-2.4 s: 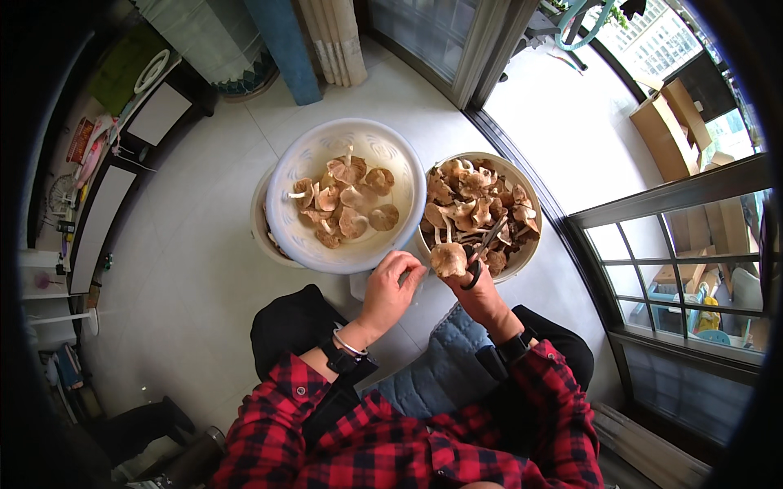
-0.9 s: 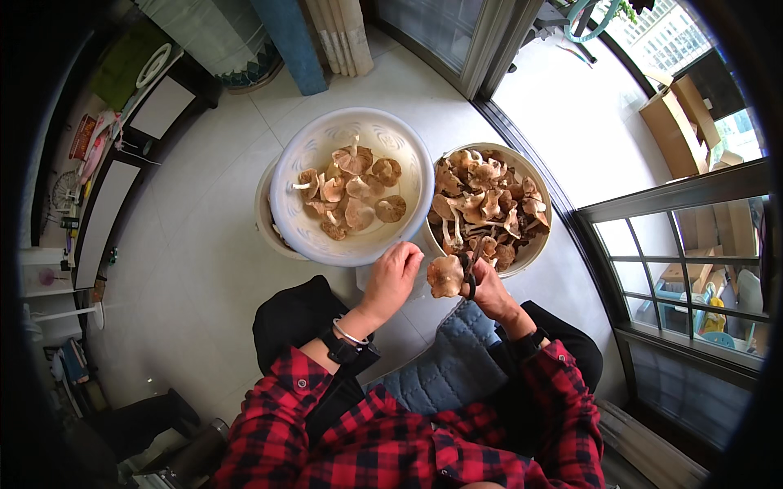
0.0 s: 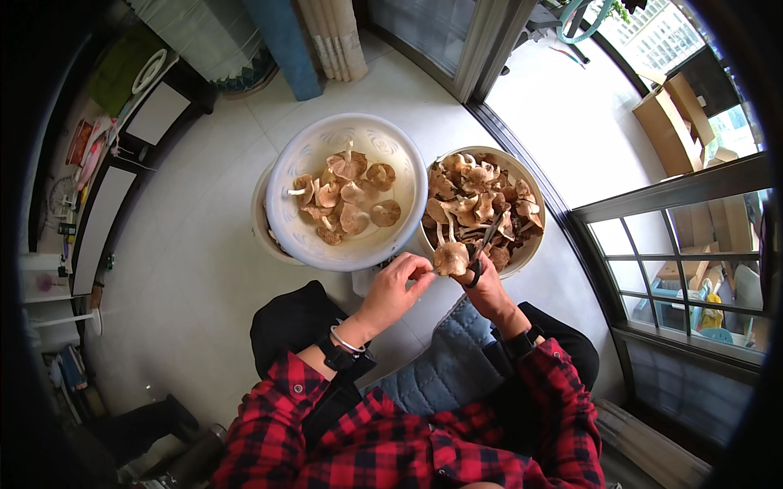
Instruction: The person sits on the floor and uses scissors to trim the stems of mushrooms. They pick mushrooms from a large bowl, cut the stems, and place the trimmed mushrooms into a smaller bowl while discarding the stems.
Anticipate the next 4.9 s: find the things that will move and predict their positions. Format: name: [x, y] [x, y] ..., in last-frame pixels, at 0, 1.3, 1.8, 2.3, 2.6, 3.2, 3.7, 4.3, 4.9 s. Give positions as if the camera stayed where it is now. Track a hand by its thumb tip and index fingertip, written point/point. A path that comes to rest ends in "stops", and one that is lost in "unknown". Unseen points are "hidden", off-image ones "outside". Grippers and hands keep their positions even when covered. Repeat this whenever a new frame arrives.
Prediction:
black-handled scissors: [482, 248] [460, 259] [459, 260] [446, 265] [440, 271] [434, 294] [433, 307] [428, 300] [422, 311]
small round tan mushroom: [450, 258] [444, 259] [442, 262] [433, 268] [420, 288] [399, 295] [402, 294] [400, 296] [347, 173]
left hand: [431, 276]/[426, 273] [431, 283]/[436, 271] [426, 270]/[422, 266] [428, 268]/[420, 238] [428, 280]/[426, 250] [410, 284]/[410, 289] [409, 282]/[407, 285] [411, 287]/[412, 287] [363, 182]/[360, 169]
right hand: [453, 269]/[447, 252] [443, 270]/[446, 261] [443, 273]/[446, 261] [438, 278]/[442, 267] [435, 290]/[443, 275] [427, 310]/[448, 309] [426, 319]/[447, 335] [418, 306]/[443, 323] [417, 331]/[439, 329]

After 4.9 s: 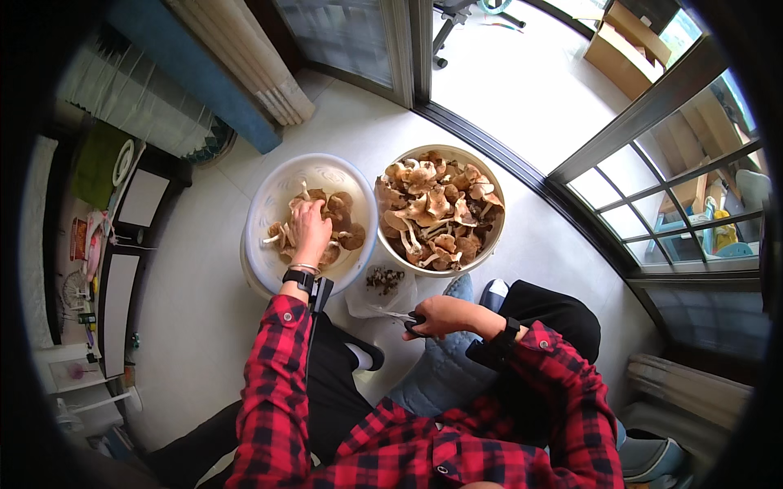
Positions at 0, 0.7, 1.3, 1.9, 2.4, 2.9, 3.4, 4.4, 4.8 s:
black-handled scissors: [406, 318] [418, 320] [453, 222] [411, 274] [442, 236] [448, 242] [444, 243] [456, 235] [454, 238]
large ragged brown mushroom: hidden [409, 172] [412, 229] [372, 257] [410, 280] [421, 274] [411, 272] [417, 259] [409, 258]
left hand: [327, 215]/[321, 203] [413, 184]/[408, 172] [418, 243]/[413, 223] [374, 271]/[367, 248] [404, 291]/[401, 268] [409, 282]/[408, 272] [382, 289]/[383, 283] [395, 274]/[386, 270] [413, 280]/[400, 272]
right hand: [404, 338]/[429, 331] [417, 341]/[440, 333] [431, 237]/[446, 228] [399, 286]/[403, 272] [417, 259]/[424, 257] [424, 257]/[431, 259] [422, 253]/[432, 252] [431, 244]/[431, 242] [432, 247]/[425, 244]

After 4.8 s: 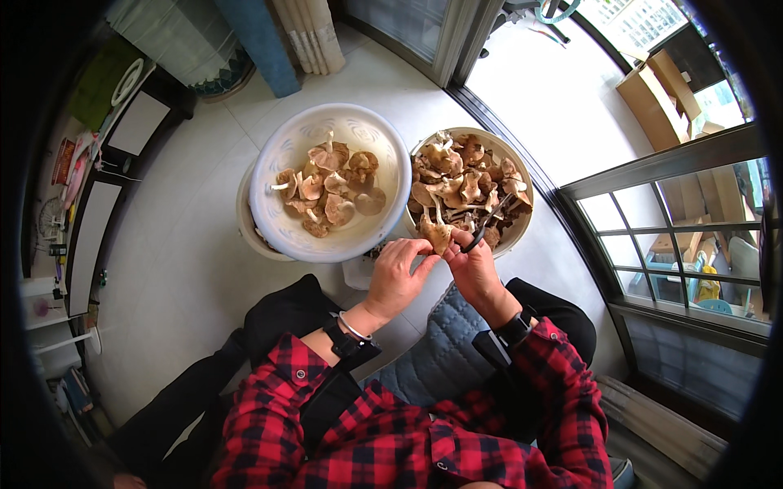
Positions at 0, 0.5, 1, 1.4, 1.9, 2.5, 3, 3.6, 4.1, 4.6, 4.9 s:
large ragged brown mushroom: [436, 236] [443, 228] [452, 241] [447, 250] [452, 241] [450, 240] [454, 238] [441, 244] [438, 237] stops
left hand: [438, 260]/[428, 249] [427, 257]/[423, 250] [421, 243]/[421, 228] [421, 244]/[422, 241] [424, 253]/[423, 256] [425, 251]/[424, 252] [417, 272]/[411, 272] [428, 251]/[424, 245] [438, 260]/[432, 250] [428, 260]/[427, 253] [417, 249]/[420, 240]
right hand: [459, 230]/[452, 226] [467, 227]/[463, 221] [479, 228]/[457, 221] [475, 233]/[460, 227] [479, 230]/[465, 223] [473, 231]/[461, 223] [473, 229]/[464, 222] [458, 236]/[456, 229] [458, 233]/[455, 229] stops

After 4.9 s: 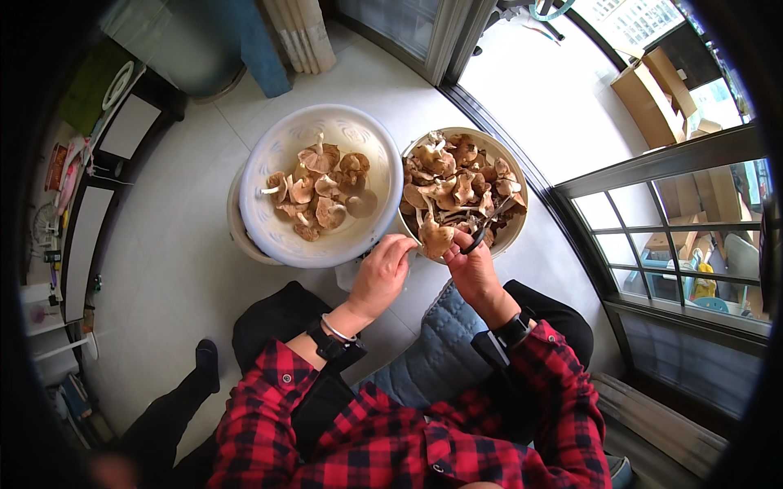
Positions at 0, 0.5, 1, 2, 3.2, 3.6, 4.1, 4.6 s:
black-handled scissors: [483, 227] [467, 235] [477, 220] [468, 226] [421, 291] [420, 285] [458, 261] [461, 239]
large ragged brown mushroom: [436, 238] [423, 248] [438, 256] [430, 265] [389, 295] [389, 291] [414, 262] [401, 261]
left hand: [409, 253]/[412, 244] [424, 262]/[420, 257] [412, 238]/[420, 233] [390, 242]/[399, 242] [401, 274]/[402, 283] [399, 279]/[400, 279] [402, 270]/[405, 262] [384, 253]/[393, 238]
right hand: [455, 231]/[455, 224] [439, 242]/[445, 235] [454, 241]/[451, 230] [444, 246]/[441, 238] [413, 301]/[439, 315] [409, 293]/[439, 309] [449, 280]/[464, 284] [440, 254]/[450, 249]

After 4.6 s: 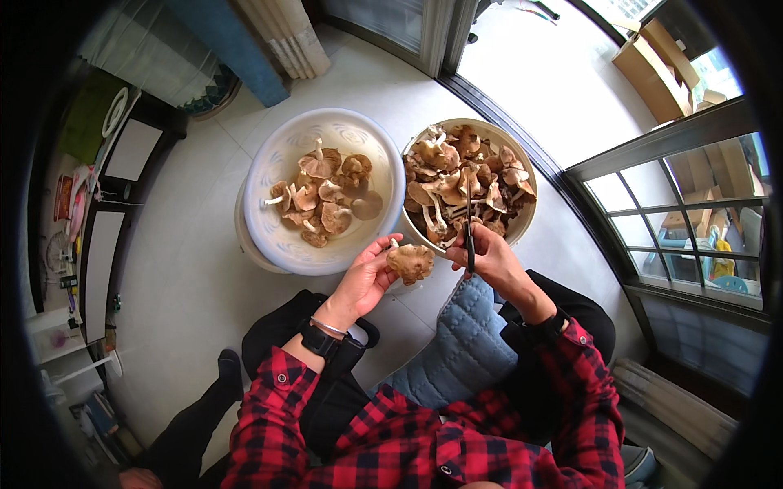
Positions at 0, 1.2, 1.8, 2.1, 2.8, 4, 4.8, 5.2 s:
black-handled scissors: [469, 235] [429, 256] [460, 228] [449, 234] [520, 211] [500, 207] [472, 206] [454, 238]
large ragged brown mushroom: [410, 262] [419, 278] [335, 222] stops
tan mushroom with curved white stem: hidden hidden hidden hidden hidden [420, 212] [419, 259] [410, 286]
brown mushroom with long stem: hidden hidden hidden hidden hidden hidden [439, 232] [441, 305]
left hand: [392, 255]/[401, 238] [407, 259]/[408, 253] [335, 212]/[335, 205] [340, 221]/[340, 208] [433, 162]/[431, 160] [420, 194]/[422, 182] [427, 236]/[434, 230] [415, 264]/[420, 271]
right hand: [447, 252]/[458, 246] [437, 272]/[439, 255] [446, 241]/[464, 238] [439, 250]/[459, 244] [504, 210]/[497, 220] [481, 213]/[483, 221] [456, 225]/[460, 217] [437, 266]/[446, 268]

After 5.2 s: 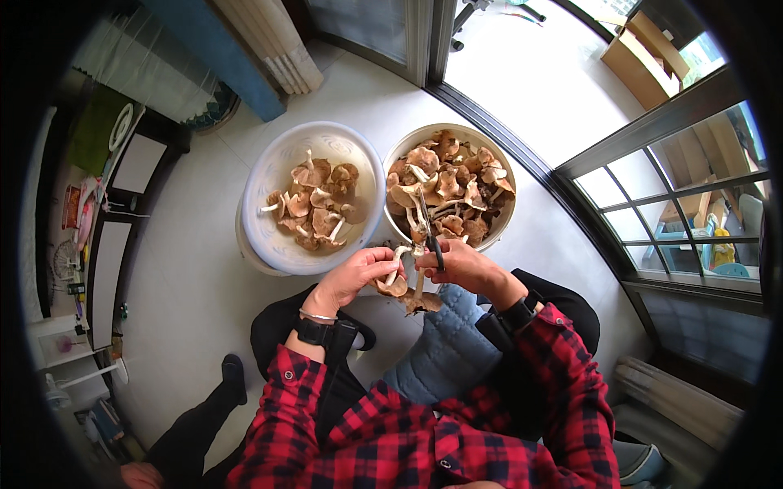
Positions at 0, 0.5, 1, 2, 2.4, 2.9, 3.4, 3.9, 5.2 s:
black-handled scissors: [432, 236] [427, 239] [420, 248] [431, 249] [427, 289] [426, 293] [423, 294] [442, 293] [424, 267]
tan mushroom with curved white stem: [393, 282] [395, 284] [370, 291] [384, 311] [385, 312] [386, 315] [383, 316] [379, 296] [371, 291]
brown mushroom with long stem: [422, 300] [410, 297] [424, 309] [411, 308] [397, 292] [398, 294] [390, 294] [400, 283] [400, 283]
left hand: [396, 261]/[402, 269] [403, 267]/[402, 266] [384, 266]/[387, 279] [400, 298]/[411, 299] [395, 303]/[394, 300] [390, 310]/[389, 309] [384, 309]/[380, 307] [389, 279]/[393, 280] [378, 267]/[391, 274]
right hand: [417, 262]/[426, 265] [409, 257]/[412, 261] [410, 274]/[417, 275] [419, 266]/[432, 271] [429, 313]/[453, 297] [424, 312]/[449, 303] [420, 310]/[445, 306] [430, 303]/[460, 313] [420, 273]/[437, 292]

